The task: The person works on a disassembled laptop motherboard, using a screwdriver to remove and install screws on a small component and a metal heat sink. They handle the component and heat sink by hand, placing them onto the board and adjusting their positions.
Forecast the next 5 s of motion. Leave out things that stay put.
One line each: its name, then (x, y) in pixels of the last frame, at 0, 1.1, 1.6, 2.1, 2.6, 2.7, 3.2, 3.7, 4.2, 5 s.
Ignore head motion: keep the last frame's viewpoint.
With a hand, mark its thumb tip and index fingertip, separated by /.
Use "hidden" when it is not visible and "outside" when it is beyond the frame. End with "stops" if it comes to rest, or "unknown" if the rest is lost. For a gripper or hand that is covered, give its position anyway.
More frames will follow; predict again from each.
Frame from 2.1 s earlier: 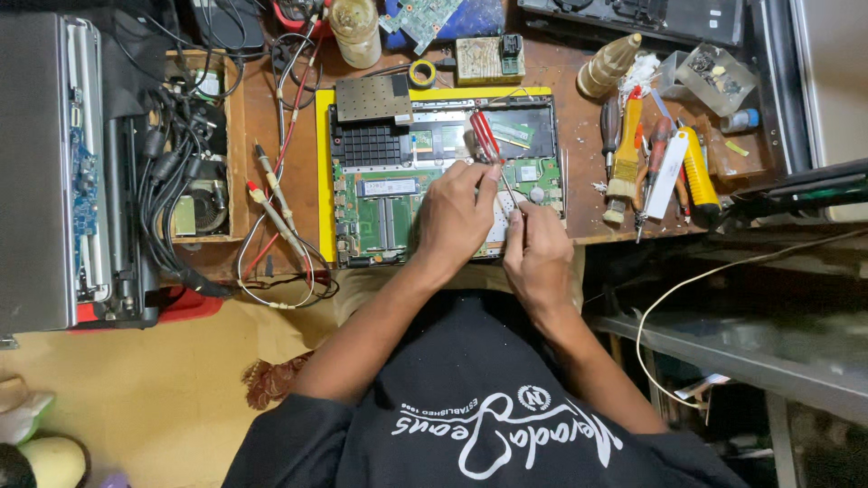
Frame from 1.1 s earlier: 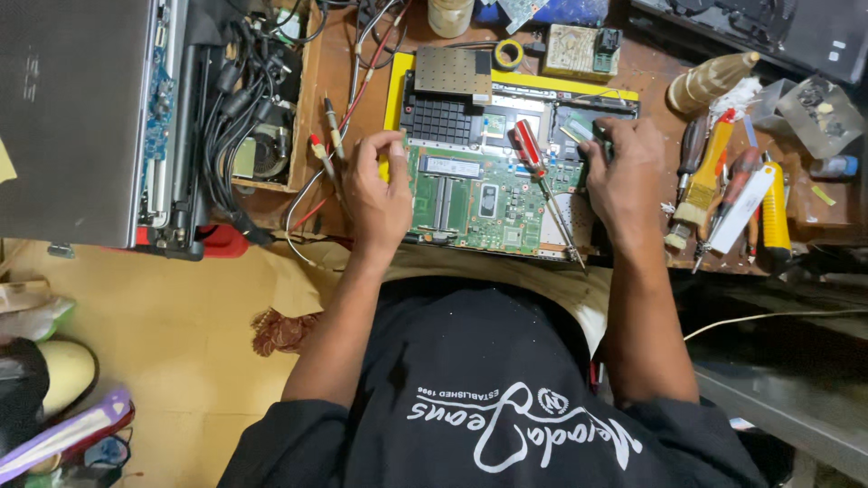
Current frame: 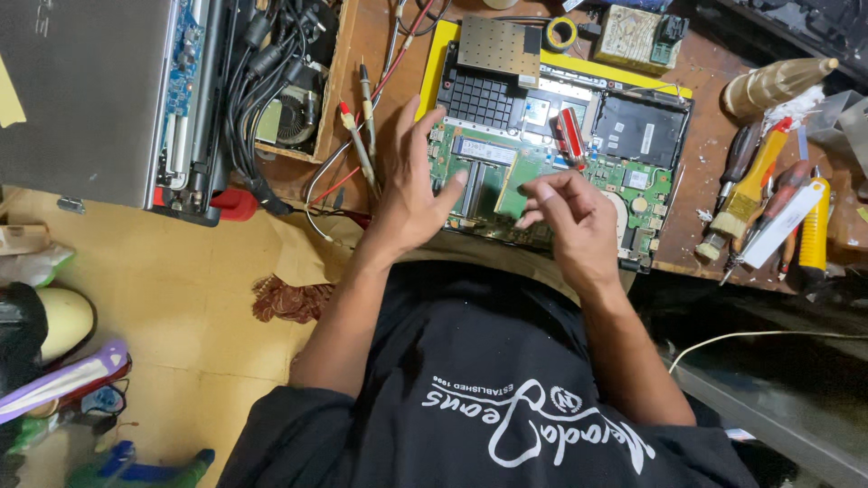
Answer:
green RAM module: (522, 187) (492, 191) stops
left hand: (458, 174)/(441, 117) (473, 216)/(449, 122) (489, 220)/(443, 118) (493, 217)/(434, 118) (495, 216)/(434, 116) (495, 216)/(432, 116) (501, 209)/(432, 114) (503, 204)/(433, 113) (501, 201)/(434, 112) (489, 209)/(436, 112)
right hand: (540, 185)/(528, 181) (498, 200)/(516, 166) (505, 196)/(506, 173) (506, 204)/(502, 178) (508, 204)/(502, 179) (508, 205)/(502, 178) (507, 204)/(503, 175) (506, 203)/(499, 179) (501, 199)/(496, 179) (492, 204)/(497, 177)

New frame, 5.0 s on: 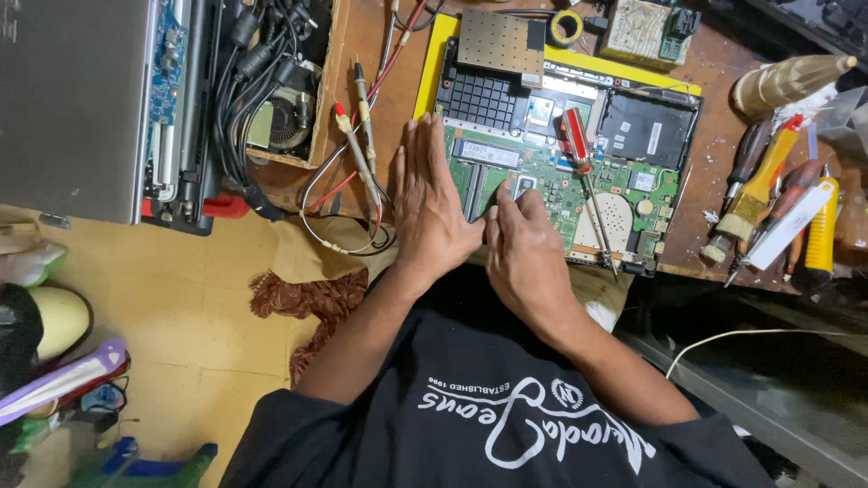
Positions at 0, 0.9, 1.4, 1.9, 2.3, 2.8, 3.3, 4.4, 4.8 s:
perforated metal shield plate: (500, 42) (502, 49) (498, 46) (497, 84) (478, 146) (485, 155) (480, 182) (472, 188) (467, 187)
left hand: (490, 214)/(435, 117) (457, 79)/(446, 55) (462, 56)/(453, 36) (447, 110)/(435, 94) (436, 169)/(433, 139) (462, 197)/(457, 185) (420, 180)/(408, 144) (423, 187)/(424, 137) (433, 193)/(425, 136)
right hand: (493, 211)/(498, 182) (551, 96)/(553, 85) (533, 75)/(539, 69) (536, 141)/(542, 133) (537, 164)/(540, 146) (482, 216)/(519, 125) (495, 239)/(497, 159) (488, 239)/(482, 170) (478, 237)/(475, 168)

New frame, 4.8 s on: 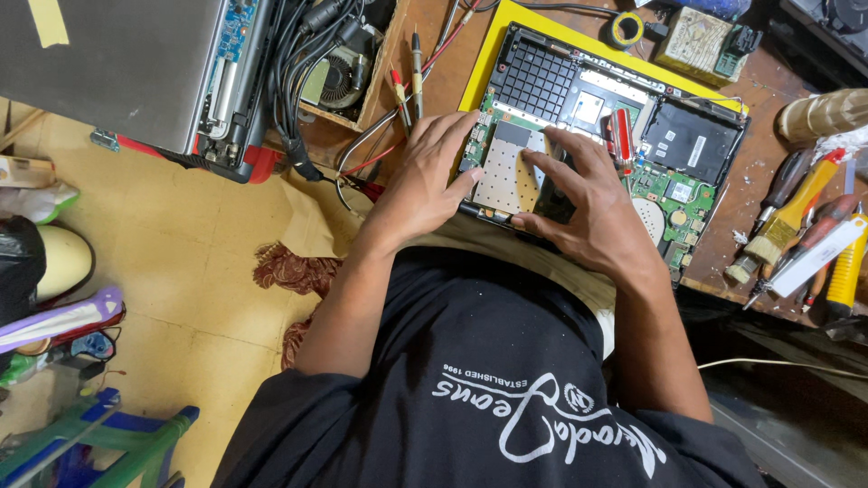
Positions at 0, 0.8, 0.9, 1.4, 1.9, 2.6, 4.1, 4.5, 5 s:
perforated metal shield plate: (513, 169) (515, 167) (515, 167) (515, 167) (514, 167) (514, 167) (517, 169) (524, 169) (536, 170)
left hand: (478, 171)/(479, 112) (485, 176)/(478, 114) (486, 175)/(479, 113) (486, 175)/(479, 113) (486, 174)/(480, 112) (486, 174)/(479, 112) (486, 171)/(481, 109) (504, 174)/(497, 103) (533, 174)/(543, 114)
right hand: (517, 221)/(525, 151) (520, 220)/(527, 153) (519, 220)/(527, 153) (520, 221)/(528, 154) (519, 219)/(528, 154) (520, 219)/(528, 155) (591, 178)/(586, 156) (571, 226)/(569, 221) (549, 241)/(555, 222)

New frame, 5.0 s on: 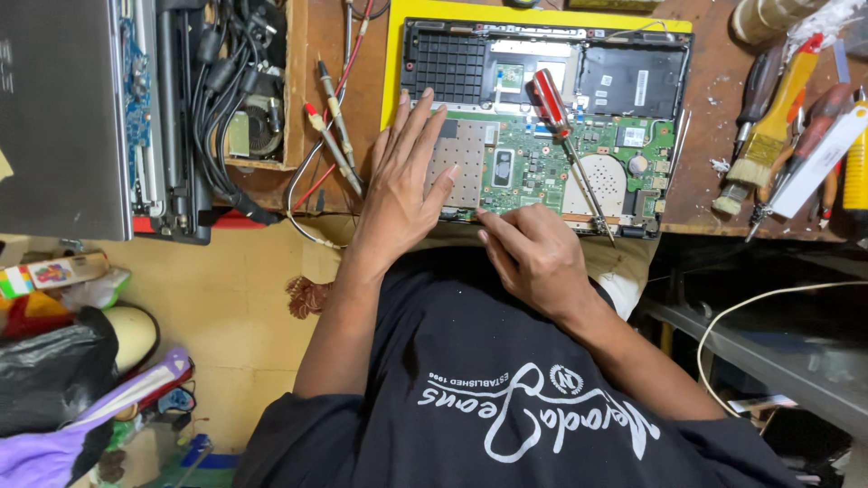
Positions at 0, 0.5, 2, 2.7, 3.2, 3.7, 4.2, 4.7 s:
left hand: (456, 168)/(443, 107) (469, 169)/(471, 113) (464, 173)/(472, 118) (482, 215)/(486, 133) (488, 212)/(489, 135) (483, 213)/(487, 120) stops
right hand: (484, 231)/(482, 211) (485, 226)/(479, 202) (486, 224)/(481, 214) (495, 227)/(492, 225) stops

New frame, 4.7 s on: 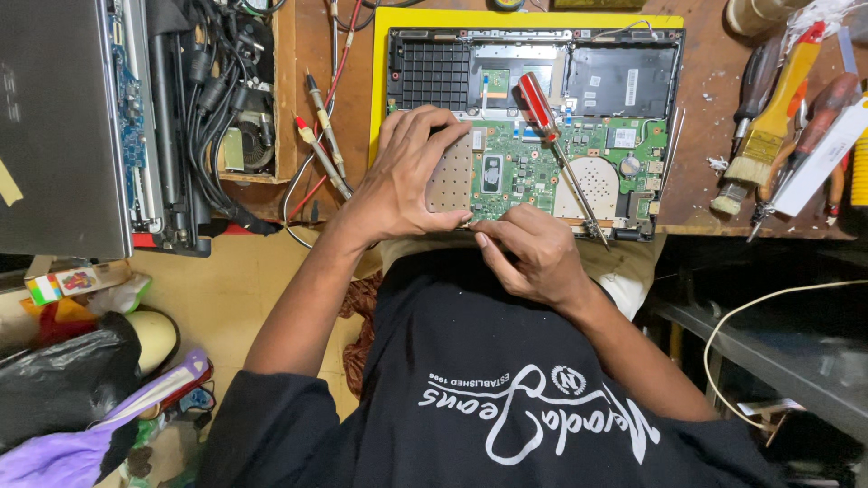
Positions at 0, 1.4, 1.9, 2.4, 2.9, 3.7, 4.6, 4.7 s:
left hand: (469, 218)/(467, 129) (470, 218)/(470, 132) (450, 188)/(463, 134) (427, 215)/(418, 141) (405, 221)/(410, 124) stops
right hand: (481, 236)/(476, 230) (482, 237)/(479, 231) (482, 237)/(477, 231) (473, 224)/(486, 179) (458, 226)/(460, 135) (456, 221)/(454, 137) stops

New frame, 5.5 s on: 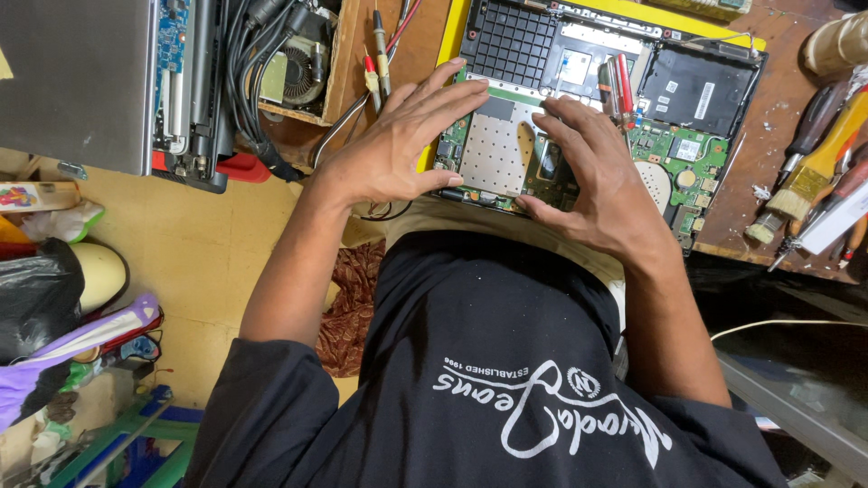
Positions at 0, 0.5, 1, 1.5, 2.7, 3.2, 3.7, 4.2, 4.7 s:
perforated metal shield plate: (498, 148) (504, 148) (516, 146) (514, 146) (510, 150) (498, 150) (500, 147) (511, 147) (518, 148)
left hand: (457, 185)/(487, 90) (478, 170)/(489, 88) (524, 176)/(532, 115) (525, 170)/(548, 115) (488, 167)/(519, 105) (465, 164)/(470, 107) (488, 168)/(503, 109) (491, 171)/(511, 106) (501, 170)/(524, 110)
right hand: (519, 200)/(538, 113) (545, 189)/(573, 127) (520, 230)/(526, 201) (533, 222)/(535, 193) (539, 199)/(544, 152) (517, 177)/(528, 119) (506, 159)/(512, 120) (514, 161)/(518, 125) (521, 159)/(526, 127)

